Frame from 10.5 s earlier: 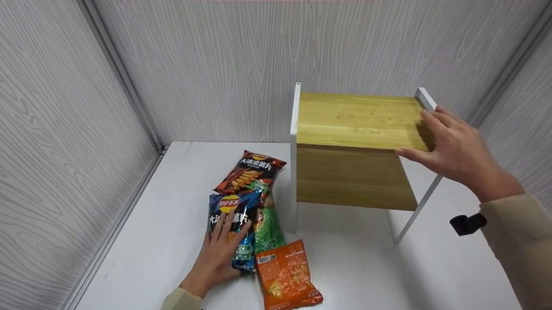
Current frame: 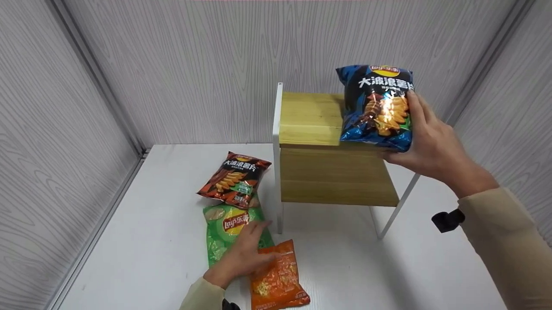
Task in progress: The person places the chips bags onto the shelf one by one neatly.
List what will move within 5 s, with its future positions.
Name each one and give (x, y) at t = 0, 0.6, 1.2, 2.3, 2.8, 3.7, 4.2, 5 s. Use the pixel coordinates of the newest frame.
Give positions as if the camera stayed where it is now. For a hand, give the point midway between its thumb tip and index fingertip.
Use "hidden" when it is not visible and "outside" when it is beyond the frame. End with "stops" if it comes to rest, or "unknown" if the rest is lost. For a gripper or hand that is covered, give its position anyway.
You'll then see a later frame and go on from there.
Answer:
orange chips bag: (277, 276) (276, 276) (274, 277) (250, 222) (248, 219) (247, 243) stops

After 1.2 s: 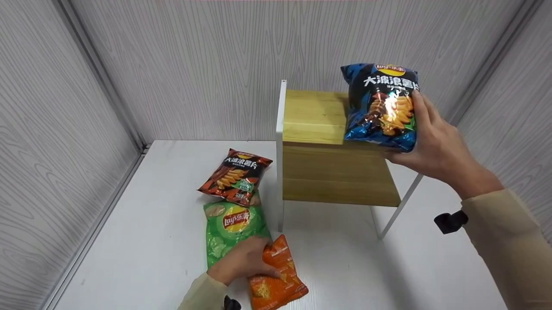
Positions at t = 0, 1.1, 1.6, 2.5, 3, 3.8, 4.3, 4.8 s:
orange chips bag: (274, 275) (251, 219) (249, 216) (247, 241) (247, 241) (246, 241) (246, 232) (248, 226)
left hand: (275, 256) (249, 209) (251, 214) (259, 246) (266, 243) (257, 239) (255, 231) (249, 222)

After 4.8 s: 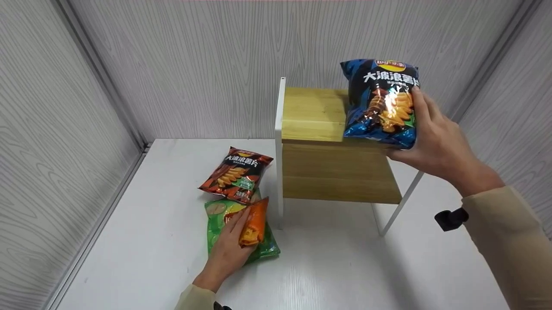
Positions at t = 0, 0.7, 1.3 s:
orange chips bag: (248, 224) (248, 221) (240, 205)
left hand: (250, 220) (246, 218) (234, 205)

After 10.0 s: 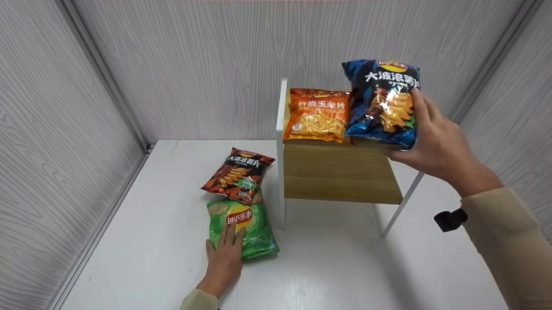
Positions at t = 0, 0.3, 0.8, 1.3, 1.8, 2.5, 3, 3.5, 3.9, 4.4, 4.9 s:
green chips bag: (241, 228) (240, 227) (240, 228) (241, 230) (239, 228) (237, 228) (242, 235) (245, 241) (245, 242) stops
left hand: (238, 235) (237, 235) (238, 238) (239, 240) (236, 239) (233, 236) (239, 247) (249, 239) (232, 230) (242, 226) (251, 235)

